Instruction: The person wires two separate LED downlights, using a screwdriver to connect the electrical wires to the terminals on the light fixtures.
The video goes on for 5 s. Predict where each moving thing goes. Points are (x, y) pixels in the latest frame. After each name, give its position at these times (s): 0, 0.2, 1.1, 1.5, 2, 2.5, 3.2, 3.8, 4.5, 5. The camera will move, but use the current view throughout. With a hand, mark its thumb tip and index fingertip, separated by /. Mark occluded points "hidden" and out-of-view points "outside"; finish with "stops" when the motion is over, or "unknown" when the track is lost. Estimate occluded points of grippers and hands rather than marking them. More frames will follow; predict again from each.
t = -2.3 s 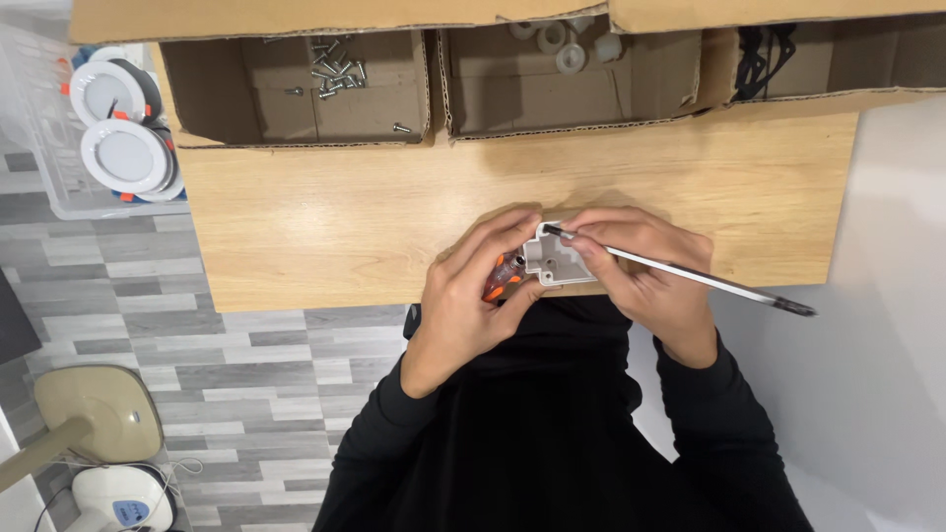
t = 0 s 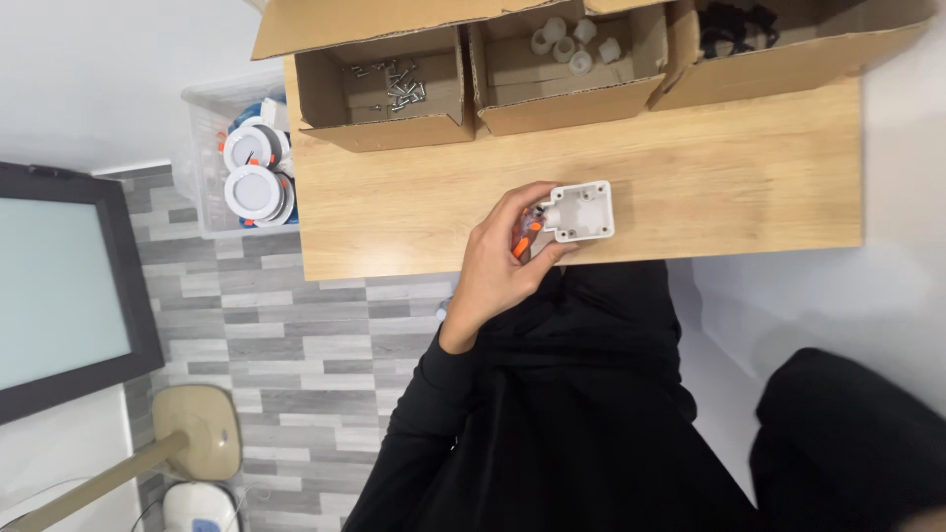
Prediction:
empty white plastic socket housing: (579, 211) (574, 213) (514, 191) (507, 197) (592, 15) outside outside stops
orange screwdriver handle: (528, 236) (522, 239) (482, 294) (447, 253) (488, 106) (502, 96) (518, 85) (508, 238) (518, 283) (524, 312)
metal screwdriver shaft: hidden hidden (655, 178) (663, 169) (641, 171) (642, 169) (649, 150) (659, 180) (673, 247) (656, 290)
left hand: (573, 245)/(554, 185) (571, 250)/(547, 191) (454, 231)/(513, 232) (542, 281)/(489, 185) (614, 102)/outside outside (519, 70)/outside (534, 243)/(529, 210) (552, 287)/(560, 262) (553, 328)/(565, 304)

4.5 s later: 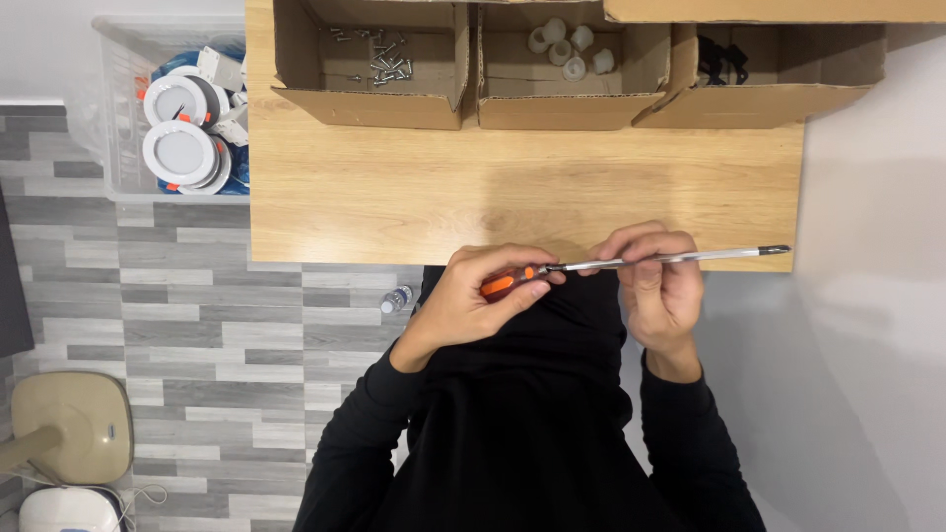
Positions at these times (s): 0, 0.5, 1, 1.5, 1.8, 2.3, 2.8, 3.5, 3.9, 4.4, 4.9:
orange screwdriver handle: (510, 281) (509, 312) (511, 304) (482, 253) (466, 223) (441, 176) stops
metal screwdriver shaft: (668, 259) (656, 297) (640, 300) (561, 232) (561, 224) (554, 188) stops
white socket with blue lid: hidden hidden hidden hidden hidden (202, 149) (273, 135) (209, 145) (263, 226) (537, 229) (537, 226)
left hand: (551, 288)/(561, 263) (546, 329)/(558, 306) (550, 322)/(547, 295) (503, 233)/(508, 218) (497, 228)/(507, 211) (138, 82)/(139, 74) (284, 123)/(253, 132) (212, 144)/(185, 152) (304, 252)/(233, 194) (558, 262)/(576, 211) (568, 233)/(573, 206)
right hand: (659, 262)/(633, 260) (610, 315)/(598, 310) (576, 314)/(576, 304) (607, 245)/(614, 241) (597, 227)/(605, 232) (595, 212)/(603, 215) (589, 207)/(598, 194) (579, 214)/(583, 209) (559, 185)/(561, 177) (548, 260)/(561, 194) (547, 253)/(560, 190)

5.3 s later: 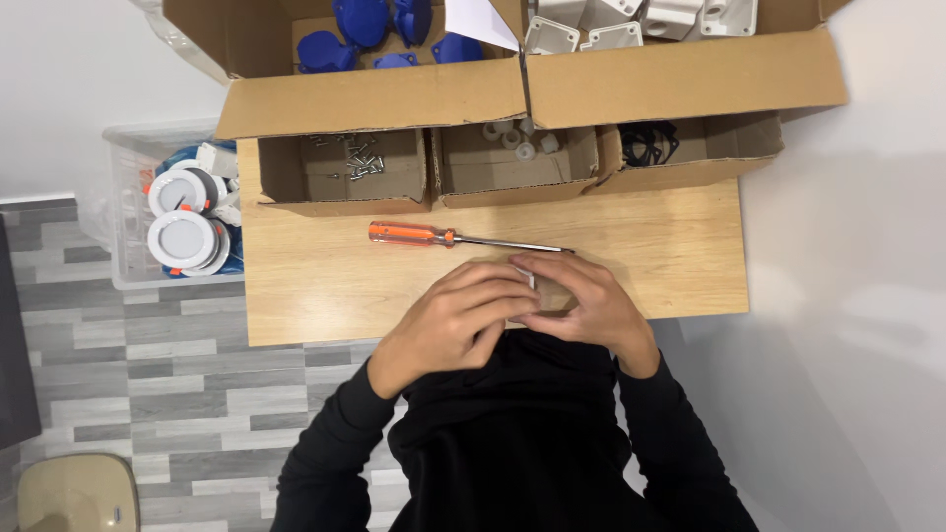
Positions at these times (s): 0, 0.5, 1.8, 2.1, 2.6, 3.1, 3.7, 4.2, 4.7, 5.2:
orange screwdriver handle: (409, 235) (409, 235) (409, 235) (409, 235) (409, 235) hidden hidden (391, 233) (363, 280) (542, 383)
metal screwdriver shaft: (514, 245) (514, 245) (514, 245) (514, 245) (514, 245) (514, 245) (514, 245) (492, 244) (462, 242) (415, 308)
white plastic cable gland: hidden hidden hidden hidden (462, 246) (464, 232) (467, 175) (453, 141) stops
left hand: (513, 303)/(538, 306) (538, 310)/(534, 295) (525, 300)/(528, 289) (515, 303)/(528, 290) (451, 254)/(480, 233) (474, 255)/(468, 232) (468, 200)/(485, 203) (454, 251)/(465, 245) (399, 279)/(408, 256) (527, 395)/(519, 347)
right hand: (514, 314)/(516, 261) (518, 314)/(523, 264) (517, 318)/(520, 265) (514, 320)/(518, 265) (513, 322)/(514, 266) (515, 321)/(514, 266) (515, 321)/(513, 266) (513, 320)/(511, 261) (527, 317)/(531, 270) (567, 398)/(550, 320)

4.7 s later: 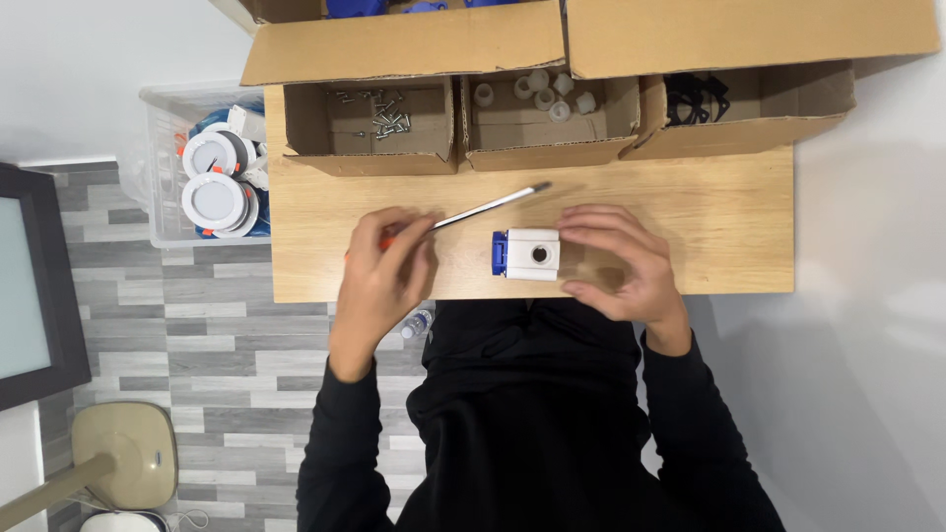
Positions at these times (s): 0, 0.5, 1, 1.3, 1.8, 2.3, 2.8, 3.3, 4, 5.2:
orange screwdriver handle: (387, 239) (570, 355) (705, 310) (745, 298) (721, 307) (710, 308) (698, 308) (689, 305) (690, 309) (700, 300)
metal screwdriver shaft: (489, 205) (442, 273) (586, 280) (635, 254) (605, 283) (593, 291) stops
white socket with blue lid: (526, 254) (526, 254) (528, 272) (493, 240) (477, 259) (495, 261) stops
left hand: (423, 239)/(433, 215) (551, 359)/(545, 309) (538, 298)/(566, 277) (482, 274)/(505, 232) (505, 300)/(482, 235) (528, 283)/(516, 240) (525, 284)/(515, 239) (524, 282)/(516, 240) (511, 281)/(512, 237) (515, 280)/(513, 236)
right hand: (553, 284)/(561, 235) (592, 368)/(578, 287) (715, 324)/(713, 296) (766, 306)/(761, 288) (750, 311)/(743, 298) (740, 316)/(731, 305) (719, 308)/(712, 298) (704, 322)/(699, 295) (722, 314)/(701, 294) (715, 314)/(709, 291)

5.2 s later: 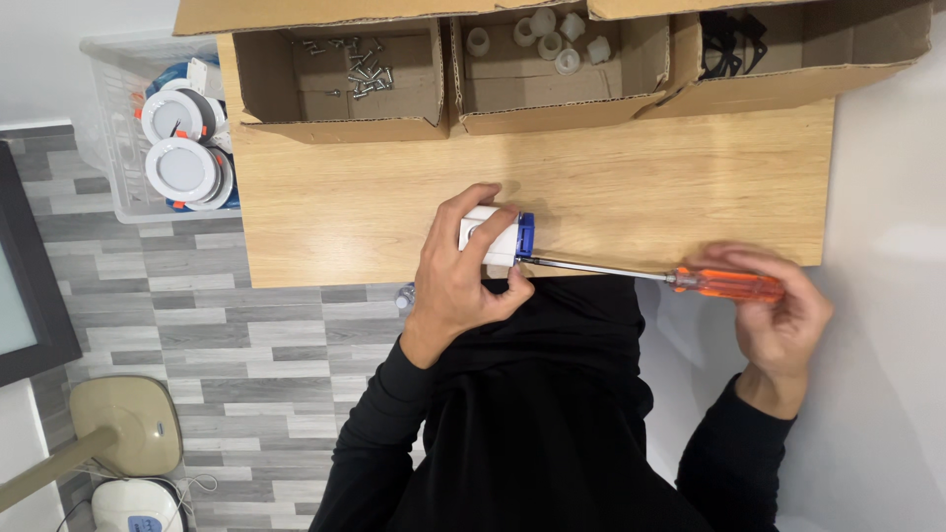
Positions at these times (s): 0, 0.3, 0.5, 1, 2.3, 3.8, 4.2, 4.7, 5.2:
orange screwdriver handle: (729, 284) (731, 293) (734, 289) (734, 290) (764, 295) (755, 284) (751, 284) (743, 285) (735, 288)
metal screwdriver shaft: (596, 269) (596, 272) (599, 271) (601, 271) (630, 265) (614, 258) (610, 259) stops
small silver screw: hidden hidden (523, 262) (523, 262) (457, 168) hidden hidden hidden hidden
left hand: (516, 260)/(512, 212) (516, 258)/(512, 212) (517, 258)/(512, 213) (518, 258)/(513, 212) (449, 172)/(448, 176) (524, 252)/(534, 221) (536, 251)/(537, 220) stops
right hand: (736, 292)/(730, 266) (728, 296)/(730, 276) (726, 303)/(744, 291) (733, 291)/(741, 271) (772, 310)/(769, 285) (775, 290)/(772, 274) (771, 291)/(769, 275) (757, 282)/(751, 269) (733, 299)/(737, 277)

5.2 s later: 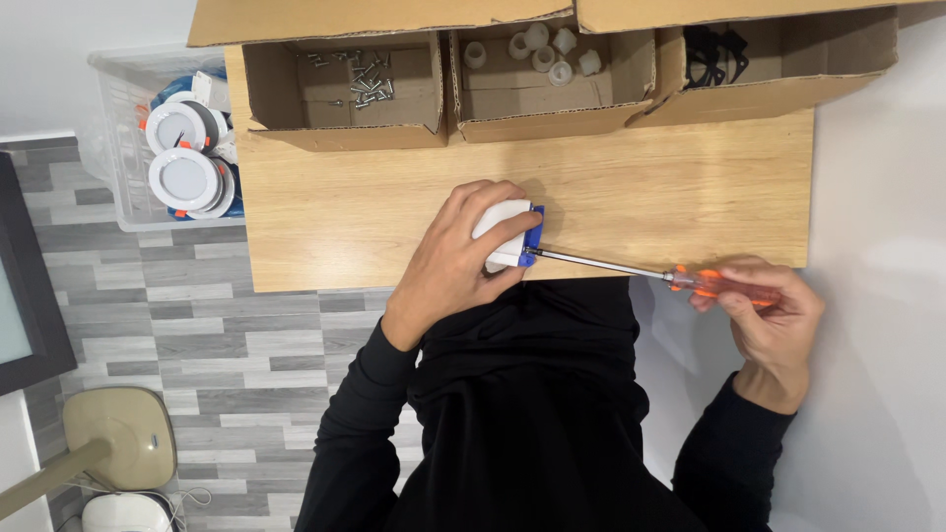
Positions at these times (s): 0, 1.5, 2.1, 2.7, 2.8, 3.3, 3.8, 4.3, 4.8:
right hand: (725, 298)/(728, 277) (734, 277)/(713, 264) (725, 279)/(710, 275) (732, 279)/(718, 274) (724, 289)/(723, 276) (726, 283)/(715, 275) (723, 287)/(714, 269) (710, 305)/(727, 277) (720, 294)/(730, 279)

